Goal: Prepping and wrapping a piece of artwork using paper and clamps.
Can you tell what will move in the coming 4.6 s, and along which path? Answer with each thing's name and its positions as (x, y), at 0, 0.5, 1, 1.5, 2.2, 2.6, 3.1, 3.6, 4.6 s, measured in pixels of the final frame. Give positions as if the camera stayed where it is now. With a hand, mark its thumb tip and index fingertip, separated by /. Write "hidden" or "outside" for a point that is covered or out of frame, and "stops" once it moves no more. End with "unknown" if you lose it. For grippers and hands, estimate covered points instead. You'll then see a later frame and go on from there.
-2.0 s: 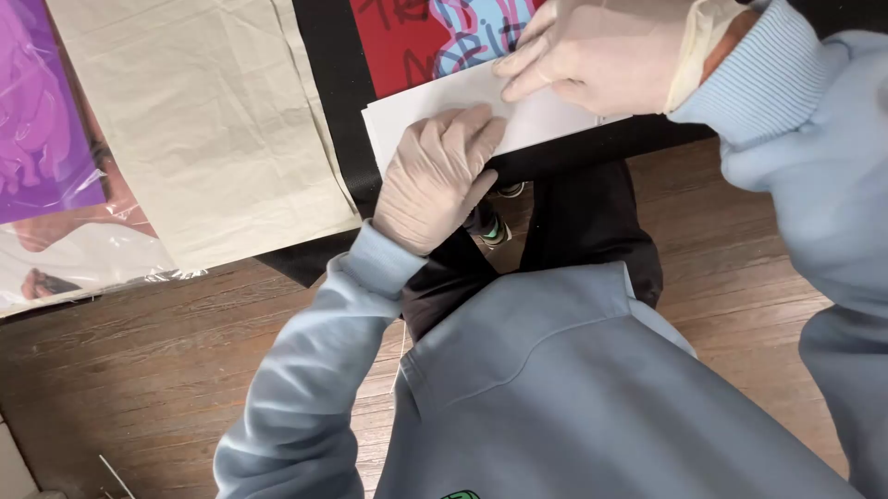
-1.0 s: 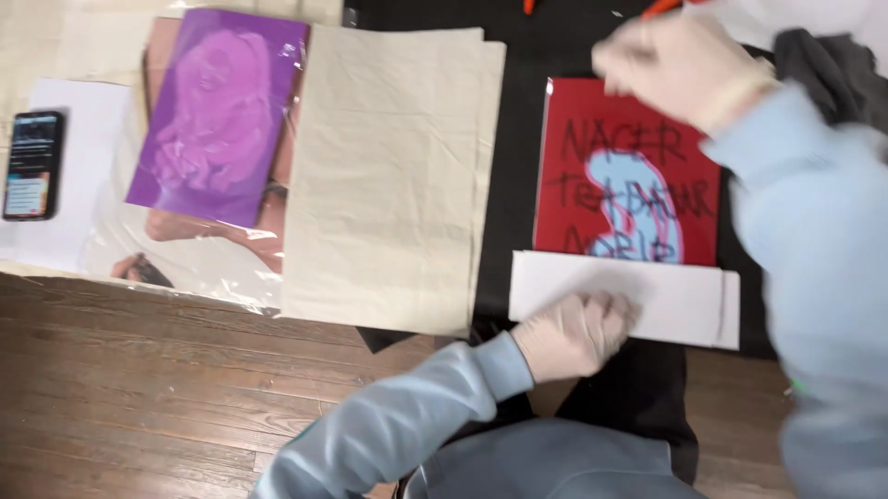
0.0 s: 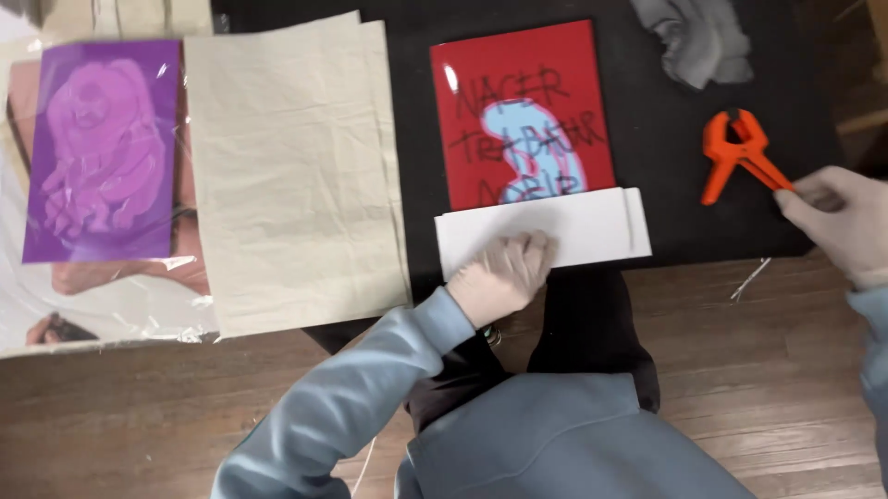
orange spring clamp: (738, 154) (731, 145) (637, 313) (623, 262) (619, 297) (622, 311) stops
orange spring clamp: hidden hidden hidden hidden hidden hidden hidden outside (379, 217)
left hand: (532, 262)/(542, 232) (527, 259)/(548, 231) (534, 242)/(552, 218) (534, 245)/(554, 216) (545, 291)/(557, 257) (549, 296)/(562, 260) (542, 300)/(552, 266) (531, 298)/(544, 269) (534, 294)/(541, 263)
right hand: (782, 199)/(800, 202) (697, 200)/(787, 173) (653, 357)/(618, 334) (633, 300)/(608, 288) (637, 330)/(606, 311) (642, 268)/(616, 264) (628, 28)/(634, 16) (606, 15)/outside (421, 204)/(390, 191)

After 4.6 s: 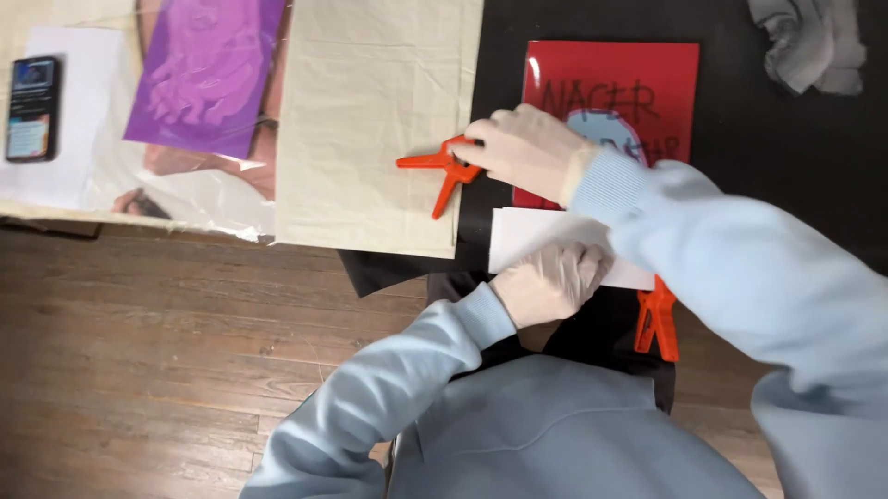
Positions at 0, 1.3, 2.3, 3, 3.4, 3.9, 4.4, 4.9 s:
orange spring clamp: (448, 166) (442, 171) (466, 169) (470, 301) (521, 321) (531, 277) (532, 290) (530, 286)
left hand: (580, 273)/(595, 244) (575, 266)/(583, 248) (467, 209)/(440, 144) (481, 333)/(481, 323) (528, 345)/(517, 343) (541, 298)/(528, 306) (544, 280)/(536, 285) (523, 260)/(530, 278)
right hand: (489, 164)/(462, 145) (598, 324)/(606, 252) (604, 304)/(603, 235) (605, 307)/(601, 234) (602, 310)/(600, 232) (600, 311)/(599, 239) (600, 313)/(601, 241) (695, 328)/(672, 319)

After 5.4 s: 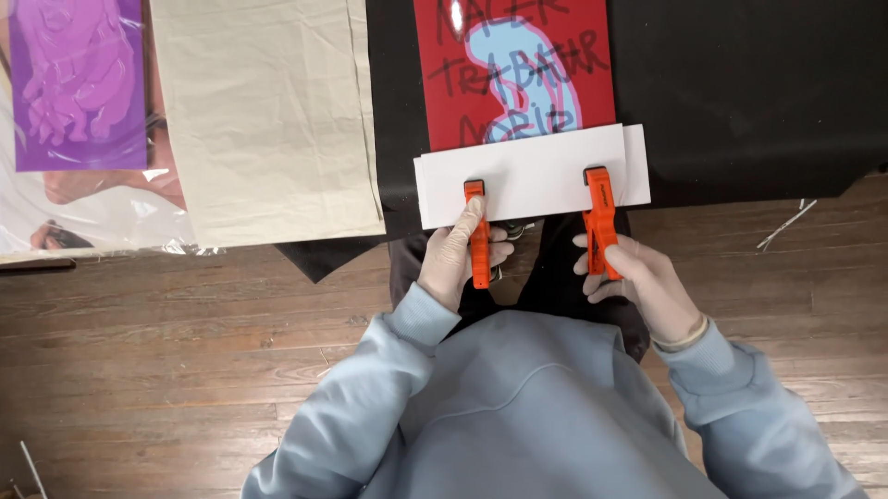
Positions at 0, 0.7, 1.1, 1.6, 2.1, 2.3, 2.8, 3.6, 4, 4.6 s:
orange spring clamp: (601, 222) (607, 226) (636, 229) (644, 218) (747, 79) stops
orange spring clamp: (477, 233) (515, 189) (554, 145) stops
left hand: (474, 202)/(491, 219) (572, 233)/(571, 141) (569, 196)/(600, 148) (583, 198)/(632, 131) (642, 227)/(685, 137) (637, 203)/(673, 102) (613, 149)/(601, 104) (706, 93)/(652, 33) (722, 58)/(662, 9) (689, 45)/(631, 33)
right hand: (614, 250)/(582, 244) (612, 256)/(585, 245) (625, 279)/(605, 257) (631, 270)/(605, 250) (787, 364)/(720, 301) outside outside outside outside outside

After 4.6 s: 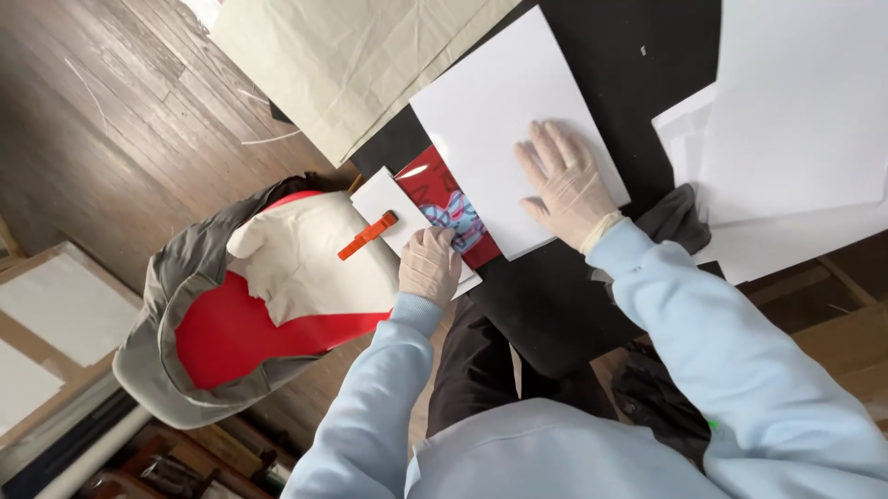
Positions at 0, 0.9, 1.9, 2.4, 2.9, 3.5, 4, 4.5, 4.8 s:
gray cloth: (673, 222) (673, 222) (577, 171) (542, 99) (587, 184) (611, 251) (558, 133) (580, 201) (532, 100)
left hand: (458, 256)/(452, 231) (513, 181)/(519, 137) (523, 196)/(519, 141) (527, 197)/(516, 157) (526, 197)/(511, 163) (524, 192)/(515, 160) (528, 201)/(513, 163) stops
right hand: (523, 203)/(522, 145) (524, 217)/(525, 158) (551, 193)/(538, 170) (520, 111)/(503, 92) (566, 202)/(544, 179) (611, 269)/(594, 248) (532, 146)/(516, 125) (558, 215)/(542, 194) (509, 119)/(493, 95)

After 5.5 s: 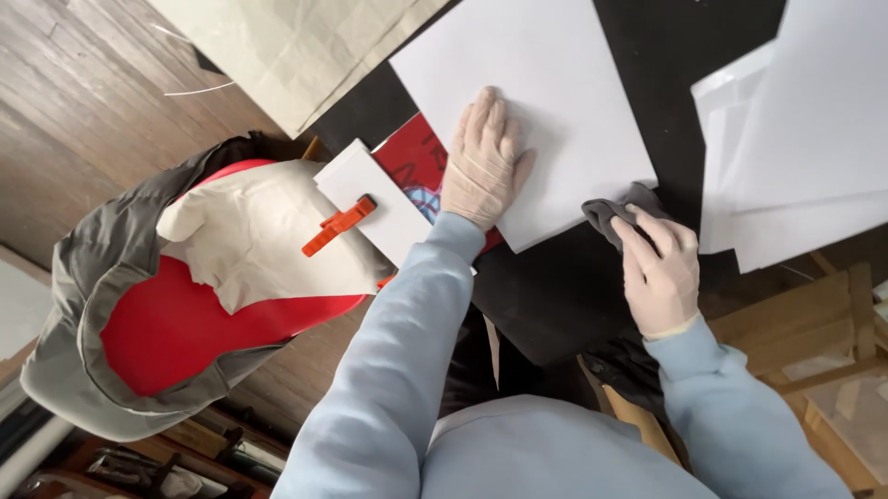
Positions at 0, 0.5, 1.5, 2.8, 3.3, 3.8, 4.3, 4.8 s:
red artwork with black lettering: (415, 162) (415, 162) (415, 162) (415, 162) (481, 144) (491, 131) (480, 150) (472, 157)
folded white paper strip: (379, 204) (379, 204) (379, 204) (402, 215) stops
orange spring clamp: (384, 281) (384, 281) (384, 281) (384, 281) (411, 275) (430, 271) (412, 271) (405, 274)
orange spring clamp: (339, 225) (339, 225) (339, 225) (339, 225) (348, 217) (360, 217) (348, 216) (315, 223)
large white paper sheet: (524, 97) (524, 97) (524, 97) (527, 105) (646, 99) (783, 93) (768, 49) (768, 49)
gray cloth: (624, 218) (566, 48) (619, 188) (670, 247) stops
left hand: (528, 149)/(512, 113) (532, 160)/(515, 118) (528, 152)/(512, 119) (403, 231)/(390, 222) (401, 222)/(395, 222) (397, 220)/(391, 222) (394, 220)/(387, 217) (431, 299)/(410, 257)
right hand: (630, 241)/(617, 220) (537, 49)/(506, 29) (598, 214)/(582, 184) (537, 180)/(628, 102) unknown

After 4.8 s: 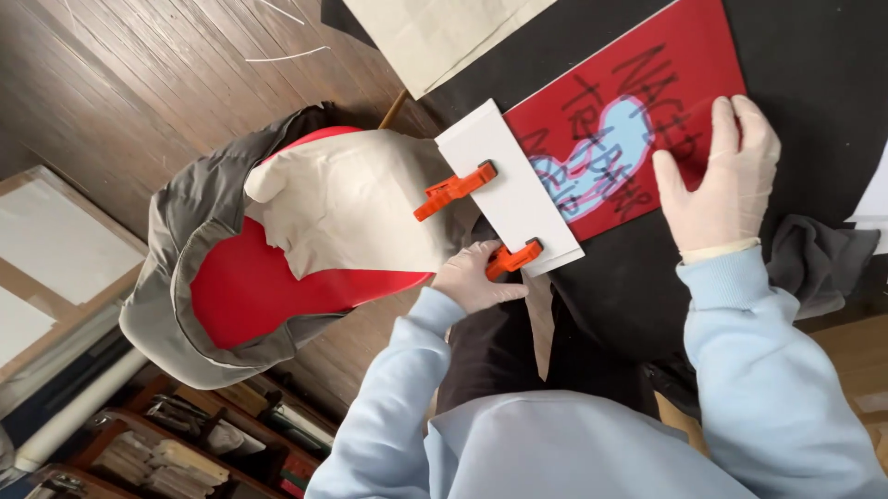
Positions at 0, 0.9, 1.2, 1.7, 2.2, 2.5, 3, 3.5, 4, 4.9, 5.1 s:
red artwork with black lettering: (617, 132) (643, 114) stops
folded white paper strip: (509, 190) (502, 180) (502, 180) (502, 180) (502, 180) (502, 180) (502, 180) (502, 180) (502, 180) (489, 180) (497, 176)
orange spring clamp: (512, 258) (510, 259) (515, 259) (445, 250) (658, 29) outside stops
orange spring clamp: (455, 190) (453, 177) (453, 177) (453, 177) (453, 177) (457, 171) (460, 167) (415, 183) outside outside outside
left hand: (523, 288)/(499, 242) (516, 278)/(495, 252) (509, 271)/(490, 253) (452, 274)/(433, 240) unknown
right hand: (661, 163)/(723, 110) (536, 228)/(528, 195) (543, 231)/(528, 191) (547, 229)/(529, 187) (540, 221)/(537, 200) (532, 221)/(526, 196) (528, 217)/(512, 176) (538, 212)/(518, 167) (539, 225)/(530, 202) (526, 231)/(515, 185) (508, 243)/(514, 183)

